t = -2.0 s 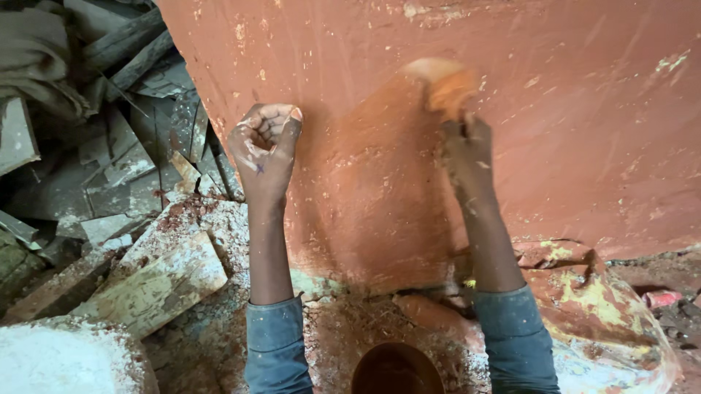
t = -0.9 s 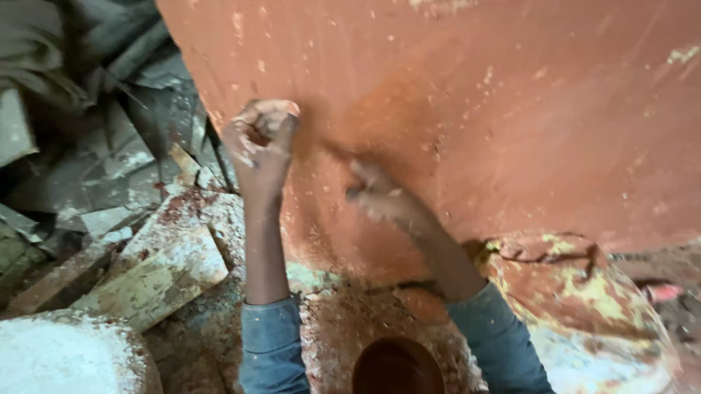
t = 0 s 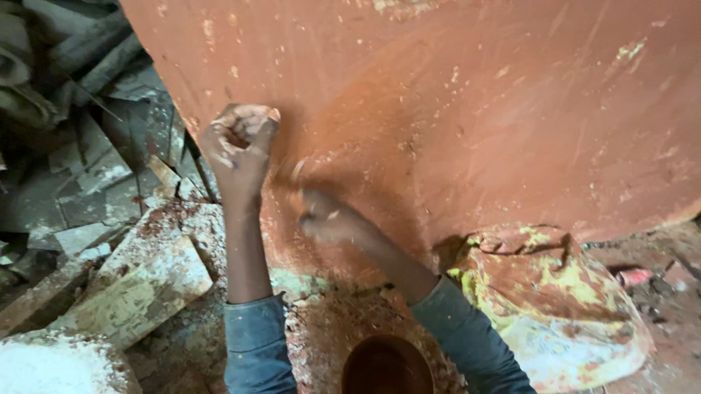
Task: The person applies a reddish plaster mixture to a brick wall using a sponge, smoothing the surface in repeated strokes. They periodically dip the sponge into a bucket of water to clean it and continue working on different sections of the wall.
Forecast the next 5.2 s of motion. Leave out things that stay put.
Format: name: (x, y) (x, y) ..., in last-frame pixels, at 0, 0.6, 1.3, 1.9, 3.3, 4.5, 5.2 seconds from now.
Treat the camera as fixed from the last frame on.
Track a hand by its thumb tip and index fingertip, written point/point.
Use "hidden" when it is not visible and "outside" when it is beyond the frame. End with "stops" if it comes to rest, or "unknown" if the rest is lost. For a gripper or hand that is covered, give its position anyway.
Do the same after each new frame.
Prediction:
paintbrush coated in orange-red paint: (294, 195) (399, 112) (368, 143) (349, 160) (453, 122) (447, 119) (488, 81)
left hand: (271, 118)/(267, 117) (278, 117)/(275, 118) (315, 122)/(311, 122) (323, 126)/(319, 125) (363, 141)/(360, 142) (359, 138)/(356, 141) (348, 136)/(308, 102)
right hand: (298, 224)/(286, 205) (409, 140)/(410, 122) (364, 184)/(369, 166) (349, 191)/(346, 177) (473, 145)/(466, 143) (464, 144)/(453, 135) (476, 106)/(495, 70)

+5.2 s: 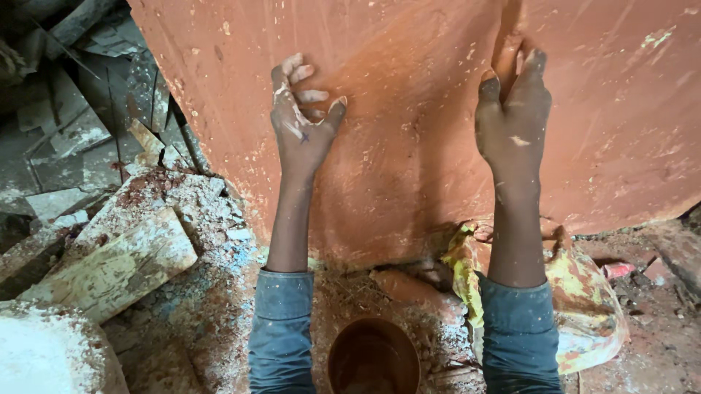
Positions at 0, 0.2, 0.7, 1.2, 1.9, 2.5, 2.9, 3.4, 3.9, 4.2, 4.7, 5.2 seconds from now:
paintbrush coated in orange-red paint: (508, 44) (463, 72) (333, 152) (495, 58) (297, 168) (350, 136) (347, 139) (343, 141) (352, 163) (379, 311) (372, 303) (366, 294)
left hand: (343, 100)/(300, 56) (336, 96)/(303, 58) (287, 81)/(252, 52) (293, 88)/(272, 66) (267, 86)/(245, 65) (289, 91)/(273, 74) (291, 96)/(277, 80) (285, 93)/(271, 77) (244, 86)/(225, 66) (308, 159)/(305, 147) (358, 289)/(375, 257) (356, 200)/(352, 201)
right hand: (492, 73)/(517, 31) (460, 102)/(469, 64) (344, 184)/(334, 153) (480, 93)/(508, 58) (306, 207)/(307, 178) (359, 161)/(370, 156) (359, 161)/(363, 148) (355, 156)/(356, 146) (376, 195)/(344, 159) (409, 312)/(401, 312) outside (394, 293)/(402, 297)

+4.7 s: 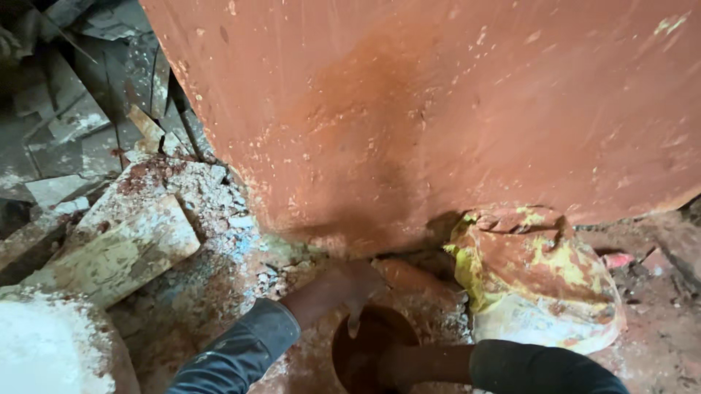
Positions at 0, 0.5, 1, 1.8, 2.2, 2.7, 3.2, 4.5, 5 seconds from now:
paintbrush coated in orange-red paint: (377, 289) (371, 281) (427, 124) (378, 182) (386, 174) (524, 71) (383, 199) (413, 198) (432, 188)
left hand: (363, 276)/(379, 244) (361, 186)/(357, 186) (329, 147)/(325, 141) (342, 151)/(336, 119) (343, 160)/(341, 127) (347, 162)/(348, 126) (364, 159)/(363, 144) (384, 211)/(375, 208) (376, 209)/(367, 208)
right hand: outside/(381, 385) (399, 280)/(407, 283) (445, 144)/(436, 118) (391, 216)/(390, 211) (410, 200)/(394, 181) (517, 105)/(536, 86) (395, 224)/(376, 201) (429, 214)/(411, 184) (443, 213)/(442, 191)

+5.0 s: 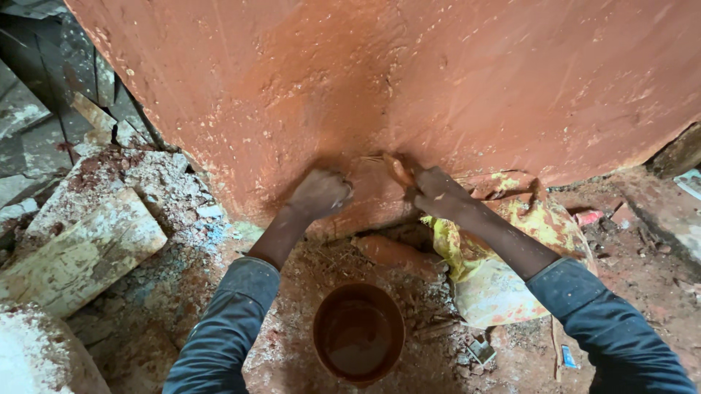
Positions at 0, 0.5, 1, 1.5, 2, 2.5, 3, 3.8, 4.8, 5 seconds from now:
paintbrush coated in orange-red paint: (398, 170) (387, 155) (383, 164) (386, 153) (371, 180) (373, 212) (364, 324) (338, 294) (292, 209) (287, 200)
left hand: (345, 195)/(336, 195) (334, 201)/(327, 198) (335, 199)/(329, 198) (327, 200)/(325, 197) (333, 183)/(344, 159) (331, 182)/(349, 154) (329, 275)/(311, 260) (317, 159)/(305, 129) (195, 70)/(157, 62) (175, 70)/(105, 63)
right hand: (410, 195)/(408, 172) (396, 176)/(396, 157) (398, 188)/(392, 158) (400, 175)/(395, 146) (383, 199)/(375, 173) (382, 228)/(382, 216) (348, 324)/(361, 313) (360, 297)/(346, 286) (311, 221)/(308, 214) (304, 214)/(304, 209)

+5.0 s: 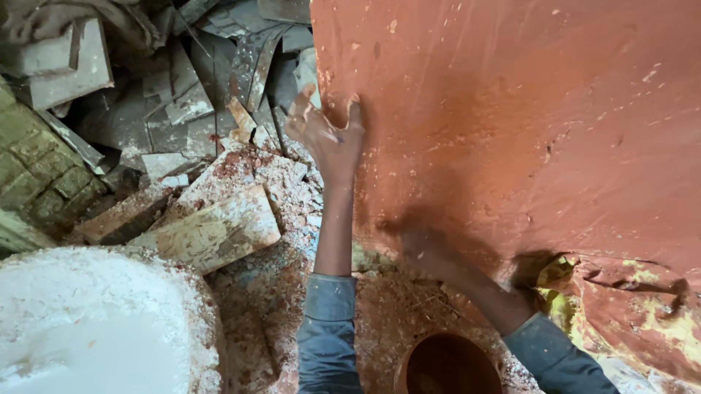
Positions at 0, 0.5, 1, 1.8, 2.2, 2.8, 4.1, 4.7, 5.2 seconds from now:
paintbrush coated in orange-red paint: (392, 232) (426, 116) (393, 196) (486, 134) (455, 118) (469, 109) (469, 110) (442, 173) (455, 155)
left hand: (356, 100)/(307, 85) (352, 113)/(303, 96) (343, 117)/(281, 96) (345, 145)/(293, 119) (327, 129)/(267, 104) (344, 142)/(326, 152) (365, 181)/(334, 164) (373, 183)/(359, 167) (377, 189)/(364, 172)
right hand: (405, 251)/(406, 245) (443, 169)/(446, 148) (404, 205)/(408, 196) (503, 159)/(471, 161) (481, 163)/(469, 154) (491, 142)/(483, 124) (477, 141)/(491, 124) (461, 185)/(460, 182) (471, 169)/(471, 165)

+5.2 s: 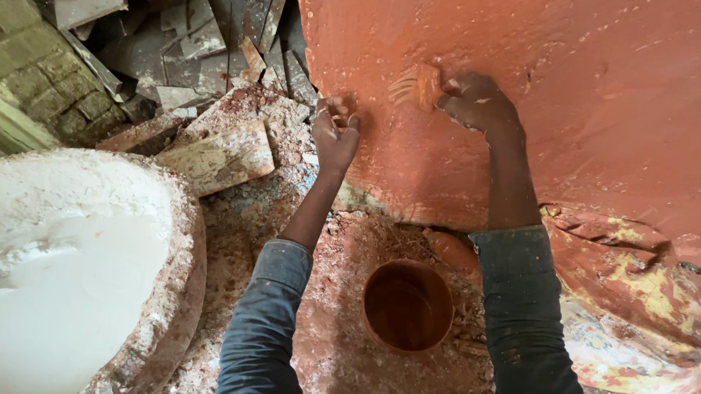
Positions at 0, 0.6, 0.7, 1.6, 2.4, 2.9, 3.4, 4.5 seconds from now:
paintbrush coated in orange-red paint: (427, 86) (431, 85) (427, 85) (431, 50) outside outside (583, 6) (400, 84)
left hand: (354, 120)/(342, 102) (352, 123)/(340, 107) (350, 122)/(338, 107) (356, 130)/(313, 88) (314, 138)/(341, 72) (357, 157)/(336, 84) (377, 162)/(351, 87) (368, 126)/(335, 67)
right hand: (440, 99)/(443, 98) (441, 99)/(450, 92) (442, 102)/(451, 94) (443, 76)/(460, 63) (484, 24)/(497, 16) (550, 25)/(532, 22) (473, 67)/(470, 72) (403, 100)/(404, 86)

